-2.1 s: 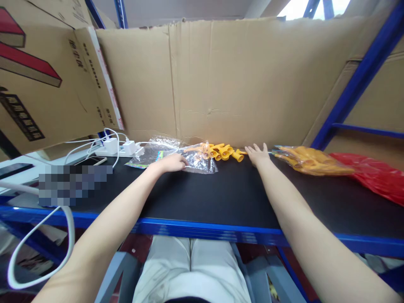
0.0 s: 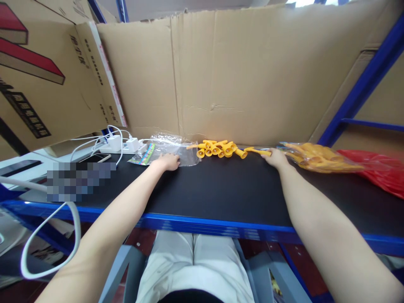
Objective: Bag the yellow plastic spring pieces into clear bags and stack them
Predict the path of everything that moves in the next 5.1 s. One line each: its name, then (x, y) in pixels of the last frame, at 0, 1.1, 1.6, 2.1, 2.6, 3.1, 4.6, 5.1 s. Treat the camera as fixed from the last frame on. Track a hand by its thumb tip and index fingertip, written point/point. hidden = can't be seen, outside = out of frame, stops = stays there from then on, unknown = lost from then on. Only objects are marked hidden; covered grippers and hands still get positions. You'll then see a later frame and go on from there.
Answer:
yellow plastic spring piece: (258, 151) (222, 132) (210, 162) (211, 163) (213, 163) (210, 153) (201, 153) (201, 151)
left hand: (180, 163)/(180, 160) (174, 166)/(181, 159) (174, 166)/(181, 160) (174, 165)/(181, 161) (181, 160)/(184, 161) (190, 166)/(186, 168) (192, 150)/(188, 155) (204, 159)/(203, 161)
right hand: (262, 156)/(265, 153) (229, 136)/(228, 132) (216, 166)/(218, 163) (216, 170)/(217, 165) (223, 168)/(225, 164) (219, 160)/(222, 156) (201, 158)/(204, 156) (206, 166)/(206, 163)

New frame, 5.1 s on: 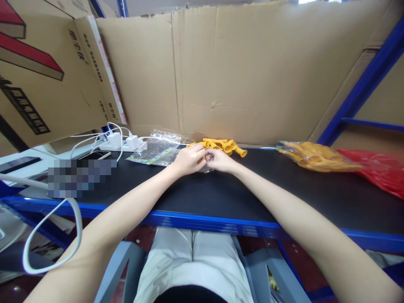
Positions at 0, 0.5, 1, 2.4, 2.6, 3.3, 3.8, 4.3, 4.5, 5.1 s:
clear plastic bag with printed header: (174, 157) (177, 152) (176, 147) (202, 159) (202, 159) (201, 159) stops
yellow plastic spring piece: (201, 148) (200, 147) (195, 146) hidden (193, 155) (190, 158) (187, 166) (191, 168) stops
left hand: (204, 157)/(203, 159) (189, 141)/(193, 137) (162, 134)/(154, 132) (183, 152)/(186, 147) (184, 152)/(188, 148) (183, 154)/(188, 147) (182, 151)/(182, 141) (197, 155)/(197, 147) (196, 154)/(195, 147) (193, 155)/(189, 148)
right hand: (206, 164)/(206, 161) (202, 153)/(207, 149) (203, 153)/(208, 149) unknown

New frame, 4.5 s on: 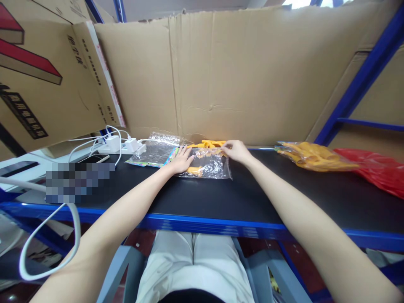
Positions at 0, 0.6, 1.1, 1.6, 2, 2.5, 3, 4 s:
clear plastic bag with printed header: (201, 164) (200, 164) (197, 163) (194, 162) (190, 160) (196, 165) stops
yellow plastic spring piece: (239, 152) (239, 150) (250, 135) (221, 146) (222, 153) (202, 157) (200, 160) (196, 158)
right hand: (224, 149)/(222, 150) (238, 155)/(243, 152) (255, 141)/(258, 133) (236, 143)/(233, 137) (233, 148)/(232, 145) (211, 160)/(209, 153) (204, 164)/(200, 158) (204, 162)/(201, 154)

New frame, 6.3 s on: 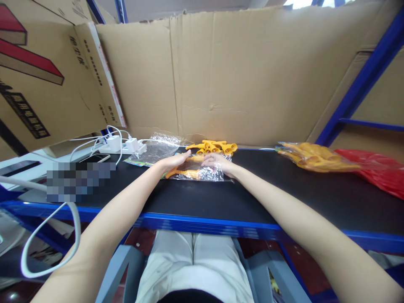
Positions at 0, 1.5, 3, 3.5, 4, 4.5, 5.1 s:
yellow plastic spring piece: hidden (223, 148) (226, 164) (217, 160) (213, 161) (213, 162) (208, 162)
right hand: (204, 164)/(204, 160) (228, 154)/(221, 152) (230, 158)/(226, 157) (223, 163)/(226, 164) (217, 163)/(224, 166) (217, 165)/(223, 167) (210, 164)/(213, 166)

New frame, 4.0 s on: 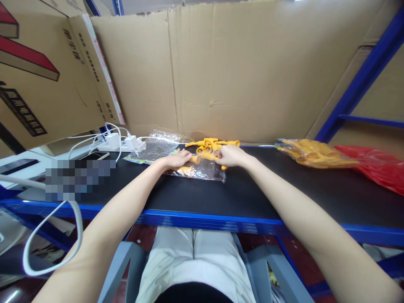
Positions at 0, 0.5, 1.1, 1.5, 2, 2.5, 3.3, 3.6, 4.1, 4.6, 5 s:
yellow plastic spring piece: (213, 158) (212, 159) (208, 160) (205, 151) (207, 154) (205, 157) (207, 160) (207, 159) (206, 158) stops
left hand: (192, 155)/(192, 157) (192, 154)/(193, 157) (186, 146)/(186, 147) (186, 146)/(189, 148) (186, 150)/(187, 150) (194, 159)/(189, 158) (195, 162)/(193, 162) stops
right hand: (217, 160)/(224, 163) (216, 162)/(222, 164) (209, 161)/(212, 163) (209, 149)/(210, 156) (209, 159)/(209, 153) (205, 156)/(207, 157) (207, 159)/(208, 162) (204, 165)/(209, 164) unknown

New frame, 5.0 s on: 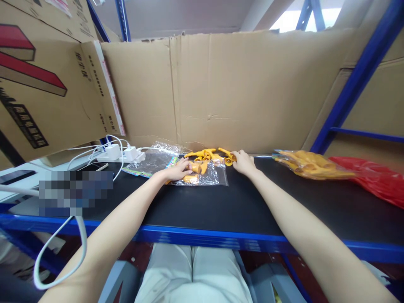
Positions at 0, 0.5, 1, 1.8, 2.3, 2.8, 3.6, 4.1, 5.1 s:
yellow plastic spring piece: (228, 153) (236, 154) (231, 171) (224, 175) (216, 167) (208, 171) (203, 173) stops
yellow plastic spring piece: hidden hidden hidden (235, 158) (235, 158) (235, 158) (235, 158) (235, 158) (228, 170)
left hand: (191, 172)/(191, 172) (192, 172)/(190, 172) (192, 172)/(191, 171) (192, 171)/(190, 171) (189, 164)/(191, 165) (188, 158)/(189, 156) (184, 164)/(185, 157) stops
right hand: (235, 161)/(231, 155) (234, 155)/(240, 152) (219, 174)/(222, 170) (220, 177)/(220, 175) (213, 171)/(212, 171) (212, 171)/(204, 167) (214, 176)/(218, 180) (237, 167)/(229, 158) (230, 172)/(230, 171)

